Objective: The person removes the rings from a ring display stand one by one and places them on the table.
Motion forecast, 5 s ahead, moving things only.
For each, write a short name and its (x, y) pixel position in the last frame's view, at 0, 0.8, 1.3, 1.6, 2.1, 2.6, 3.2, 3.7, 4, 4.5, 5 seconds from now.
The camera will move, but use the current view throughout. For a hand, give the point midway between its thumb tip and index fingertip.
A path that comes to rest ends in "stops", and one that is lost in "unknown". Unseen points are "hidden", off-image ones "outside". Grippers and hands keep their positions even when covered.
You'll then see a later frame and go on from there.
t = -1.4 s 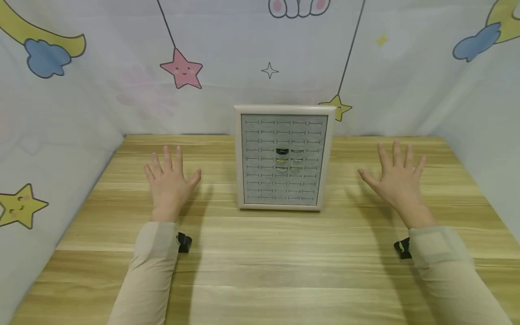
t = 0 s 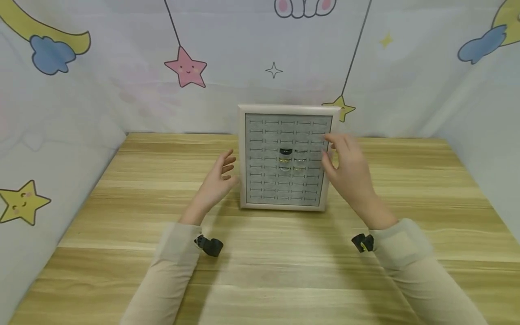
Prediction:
thin dark metal ring: (301, 152) (301, 152) (298, 151) (298, 152) (299, 152) (304, 151) (327, 142) (358, 148) (353, 164) (353, 173) (350, 174)
left hand: (232, 161) (242, 171) stops
right hand: (319, 144) (298, 152) (292, 155) (293, 154) (298, 154) (301, 153) (323, 143) (352, 147) (346, 163) (346, 172) (350, 168)

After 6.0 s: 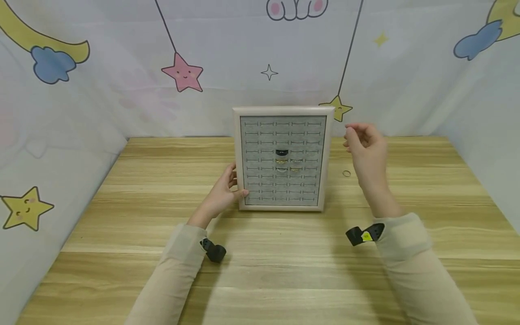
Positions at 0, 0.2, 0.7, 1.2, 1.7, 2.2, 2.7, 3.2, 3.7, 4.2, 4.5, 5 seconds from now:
thin silver ring: (297, 162) (297, 162) (297, 162) (294, 161) (293, 161) (295, 161) (308, 151) (351, 133) (367, 154) (365, 173) stops
right hand: (339, 130) (318, 140) (291, 160) (287, 164) (291, 163) (293, 162) (308, 151) (346, 134) (361, 153) (362, 171) stops

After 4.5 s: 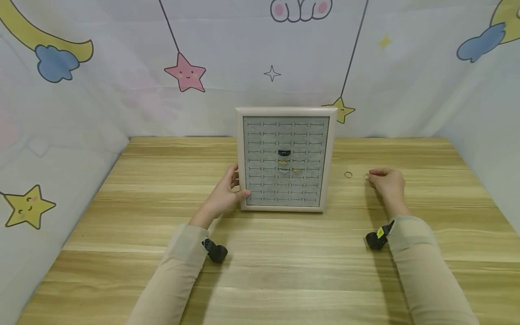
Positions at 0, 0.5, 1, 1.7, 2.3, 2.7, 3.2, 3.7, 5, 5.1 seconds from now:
right hand: (362, 174) (363, 174) (366, 163) (346, 129) (296, 157) (289, 164) (286, 170) (289, 172) (295, 169) (297, 166)

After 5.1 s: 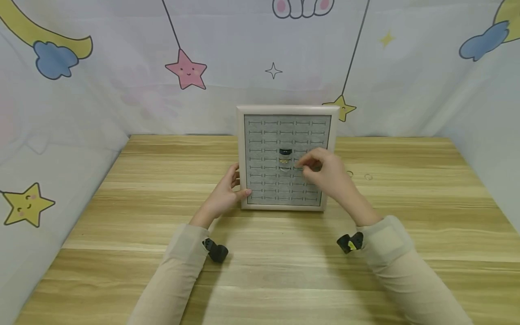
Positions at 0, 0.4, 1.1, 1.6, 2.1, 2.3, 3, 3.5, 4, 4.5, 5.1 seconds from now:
gold ring: (298, 166) (337, 139) (381, 158) (381, 175) stops
right hand: (298, 165) (332, 138) (373, 157) (376, 173) (375, 176) (373, 173) (351, 144) (329, 140) (303, 152) (287, 155) (281, 156)

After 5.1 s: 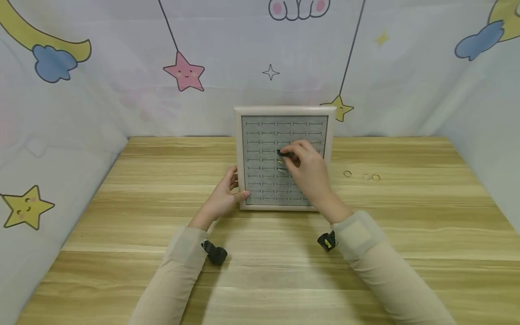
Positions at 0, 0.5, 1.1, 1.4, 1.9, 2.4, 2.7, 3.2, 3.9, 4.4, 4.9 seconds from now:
wide black ring: (282, 153) (283, 153) (284, 153) (289, 149) (320, 133) (360, 133) (375, 147) (387, 169) (384, 173) stops
right hand: (278, 156) (280, 156) (282, 155) (286, 152) (316, 136) (354, 133) (369, 144) (380, 166) (380, 171) (381, 171) (377, 141)

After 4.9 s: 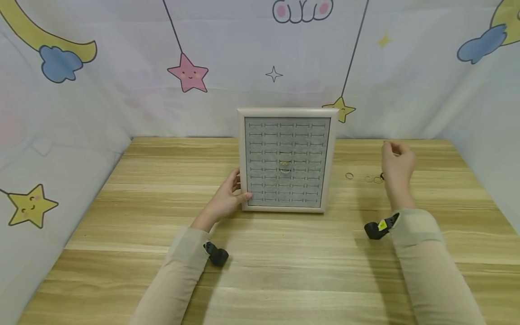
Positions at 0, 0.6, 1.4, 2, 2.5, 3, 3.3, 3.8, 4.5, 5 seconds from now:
thin ring with gold ornament: (284, 163) (284, 163) (284, 163) (283, 163) (283, 164) (283, 164) (285, 164) (287, 161) (317, 145) (355, 135)
right hand: (379, 143) (332, 130) (283, 164) (281, 166) (279, 166) (282, 166) (283, 165) (287, 160) (316, 146) (352, 137)

